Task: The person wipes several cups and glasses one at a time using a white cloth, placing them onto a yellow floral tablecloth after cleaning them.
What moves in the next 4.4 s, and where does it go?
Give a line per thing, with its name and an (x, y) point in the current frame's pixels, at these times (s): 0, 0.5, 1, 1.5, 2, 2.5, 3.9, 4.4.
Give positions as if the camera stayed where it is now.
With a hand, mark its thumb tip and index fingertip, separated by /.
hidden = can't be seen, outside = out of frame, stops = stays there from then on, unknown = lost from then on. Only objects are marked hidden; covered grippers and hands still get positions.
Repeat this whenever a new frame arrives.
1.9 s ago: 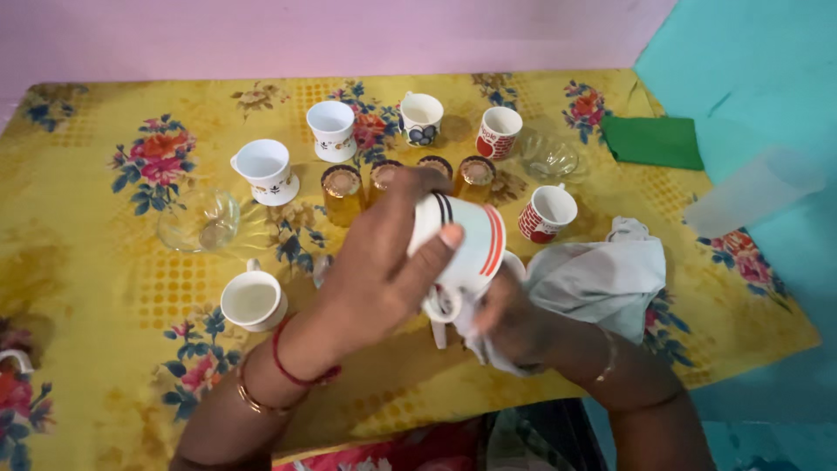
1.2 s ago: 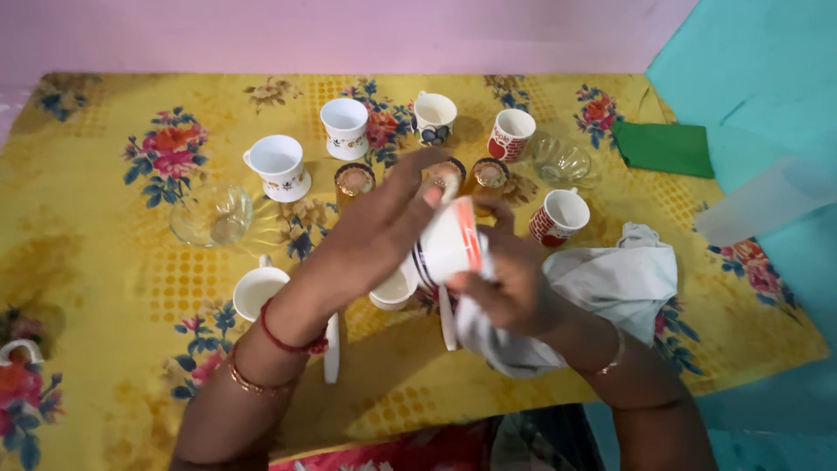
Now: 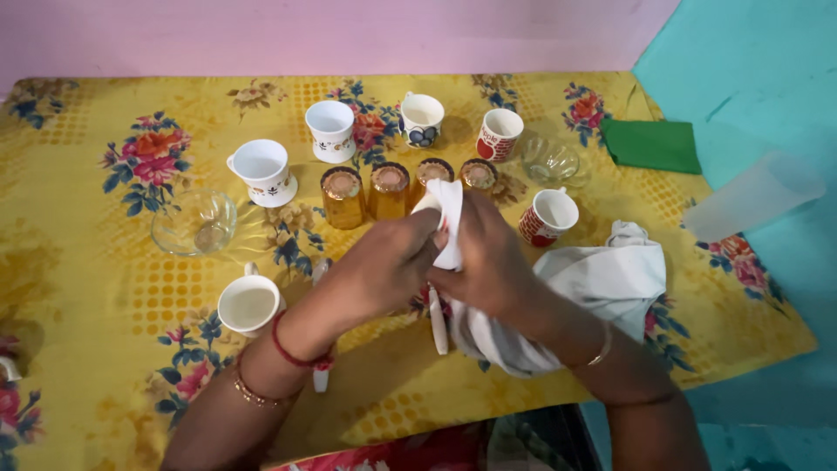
white mug with red and black stripes: (439, 233) (452, 267) (431, 246) (424, 234) (475, 268) (431, 212) (447, 228) (424, 187)
white cloth: (556, 292) (565, 295) (567, 295) (561, 297) (584, 285) (550, 282) (555, 286) (557, 281)
left hand: (447, 238)/(432, 238) (446, 225)/(449, 243) (431, 203)/(440, 184) (425, 201)/(431, 184) (448, 239)/(453, 216) (416, 195)/(410, 208) (411, 197)/(431, 202) (399, 156)/(419, 151)
right hand: (421, 264)/(435, 192) (478, 227)/(455, 233) (416, 291)/(425, 227) (417, 280)/(416, 249) (528, 230)/(504, 252) (457, 197)/(460, 173) (489, 157)/(462, 172) (460, 230)/(441, 182)

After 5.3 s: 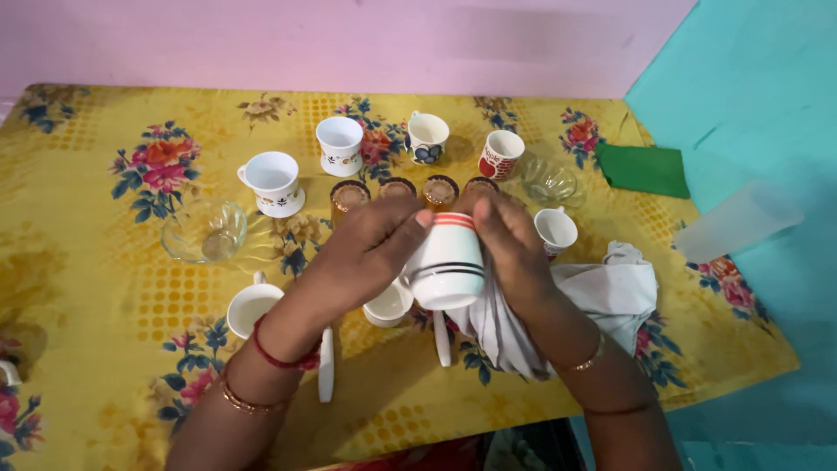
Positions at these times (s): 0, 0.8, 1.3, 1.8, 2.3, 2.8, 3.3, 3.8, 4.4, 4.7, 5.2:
white mug with red and black stripes: (446, 262) (432, 222) (428, 224) (435, 234) (432, 225) (429, 221) (437, 225) (443, 232) (435, 205) (411, 232) (442, 258)
white cloth: (565, 301) (554, 303) (549, 303) (526, 299) (551, 304) (543, 304) (545, 304) (547, 301) (537, 305) (565, 306) (546, 308)
left hand: (433, 218)/(423, 232) (422, 212)/(421, 211) (417, 213)/(416, 211) (424, 219)/(421, 214) (421, 209)/(416, 201) (423, 221)/(423, 208) (444, 240)/(437, 229) (435, 229)/(440, 222) (422, 211)/(425, 175) (389, 178)/(424, 189) (429, 218)/(439, 202)
right hand: (478, 213)/(455, 221) (420, 231)/(429, 175) (415, 241)/(429, 178) (416, 255)/(407, 185) (404, 262)/(421, 188) (408, 258)/(423, 180) (422, 272)/(429, 182) (427, 253)/(441, 191) (476, 183)/(438, 202) (402, 266)/(406, 244) (451, 261)/(441, 238)

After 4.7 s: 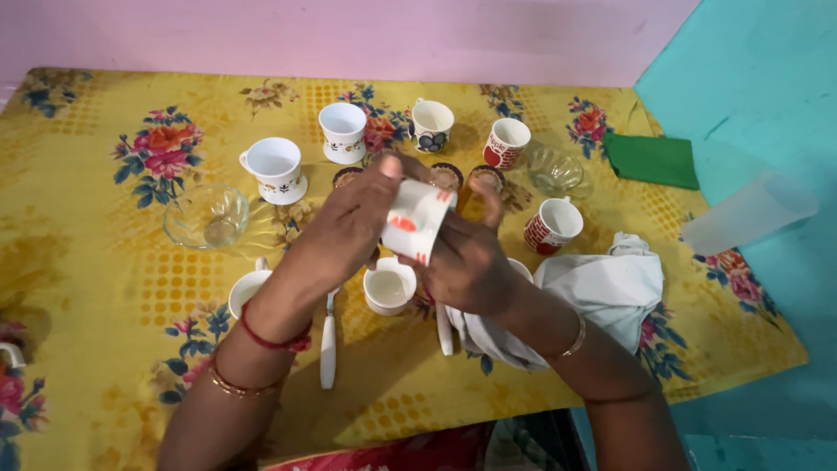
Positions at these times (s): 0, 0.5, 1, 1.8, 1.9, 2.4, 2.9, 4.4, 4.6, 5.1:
white mug with red and black stripes: (416, 220) (448, 246) (426, 220) (435, 214) (431, 218) (458, 255) (461, 220) (418, 220) (419, 216) (412, 232)
white cloth: (569, 296) (550, 298) (554, 294) (549, 298) (548, 296) (538, 288) (550, 298) (562, 298) (568, 299) (561, 301)
left hand: (397, 165)/(429, 177) (437, 204)/(446, 190) (422, 191)/(411, 201) (433, 231)/(423, 226) (430, 231)/(422, 229) (445, 246)/(444, 245) (458, 253)/(457, 170) (434, 247)/(414, 165) (427, 211)/(410, 168) (413, 189)/(421, 193)
right hand: (407, 254)/(411, 232) (456, 249)/(446, 227) (447, 204)/(451, 186) (410, 252)/(425, 170) (404, 266)/(410, 185) (556, 152)/(515, 172) (509, 175)/(494, 182) (461, 309)/(421, 226) (433, 257)/(423, 234) (480, 297)/(417, 212)

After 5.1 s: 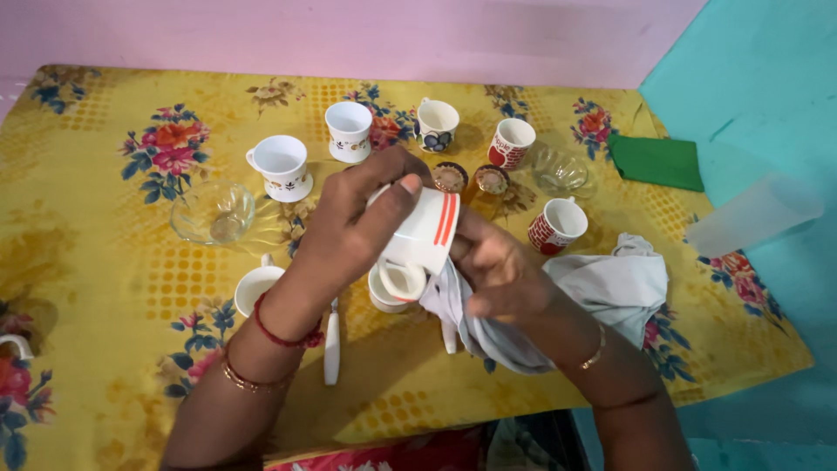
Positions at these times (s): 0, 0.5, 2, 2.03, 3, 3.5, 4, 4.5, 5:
white mug with red and black stripes: (416, 228) (413, 236) (426, 226) (425, 221) (426, 245) (438, 246) (431, 227) (437, 219) (449, 214)
white cloth: (565, 298) (559, 300) (571, 297) (570, 297) (567, 302) (555, 298) (554, 297) (558, 297) (554, 286)
left hand: (416, 184)/(425, 188) (405, 185)/(415, 205) (404, 173)/(417, 176) (405, 175)/(416, 169) (423, 188)/(416, 188) (435, 196)/(447, 185) (424, 197)/(406, 213) (440, 228)/(432, 221) (416, 201)/(427, 219)
right hand: (483, 292)/(422, 208) (449, 298)/(416, 245) (418, 262)/(408, 249) (420, 264)/(411, 248) (420, 281)/(409, 261) (453, 268)/(444, 240) (474, 209)/(466, 186) (420, 255)/(437, 161) (417, 285)/(451, 178)

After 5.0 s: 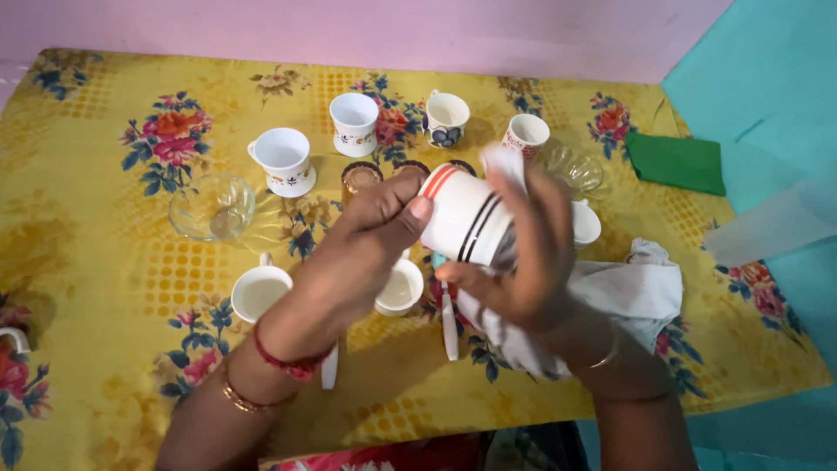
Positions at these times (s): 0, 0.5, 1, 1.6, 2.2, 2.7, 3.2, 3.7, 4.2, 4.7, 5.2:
white mug with red and black stripes: (467, 217) (458, 260) (430, 232) (440, 223) (427, 242) (435, 214) (427, 221) (430, 230) (427, 223) (444, 223) (453, 220)
white cloth: (578, 298) (576, 308) (582, 309) (577, 308) (580, 311) (577, 311) (579, 318) (573, 311) (586, 317) (584, 311) (578, 309)
left hand: (433, 203)/(444, 221) (440, 212)/(449, 238) (420, 177)/(442, 177) (431, 200)/(435, 175) (419, 189)/(418, 182) (404, 171)/(420, 177) (410, 163)/(435, 183) (417, 165)/(430, 201) (416, 166)/(422, 193) (422, 179)/(433, 178) (424, 199)/(422, 160)
right hand: (433, 290)/(473, 181) (491, 217)/(459, 218) (424, 274)/(433, 216) (429, 281)/(421, 248) (420, 288)/(418, 269) (431, 266)/(428, 235) (468, 249)/(449, 250) (530, 230)/(535, 233) (419, 279)/(416, 247) (424, 264)/(418, 236) (446, 276)/(426, 242)

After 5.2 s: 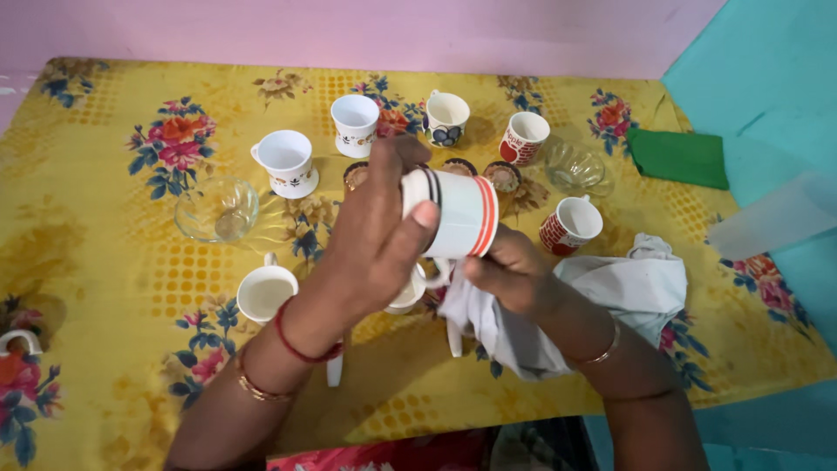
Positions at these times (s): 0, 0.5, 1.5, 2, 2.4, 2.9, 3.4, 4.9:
white mug with red and black stripes: (449, 215) (447, 240) (454, 225) (434, 247) (430, 243) (448, 222) (435, 246) (459, 237)
white cloth: (578, 302) (580, 301) (577, 301) (580, 307) (582, 305) (575, 302) (581, 302) (559, 307)
left hand: (418, 194)/(417, 155) (430, 193)/(429, 175) (440, 216)/(442, 176) (434, 198)/(426, 191) (420, 187)/(423, 174) (433, 204)/(435, 174) (413, 187)/(432, 184) (475, 258)/(451, 236)
right hand: (445, 271)/(424, 238) (444, 281)/(421, 249) (449, 290)/(428, 250) (421, 290)/(411, 264) (418, 278)/(410, 257) (435, 278)/(421, 252) (422, 286)/(412, 252) (485, 208)/(504, 175)

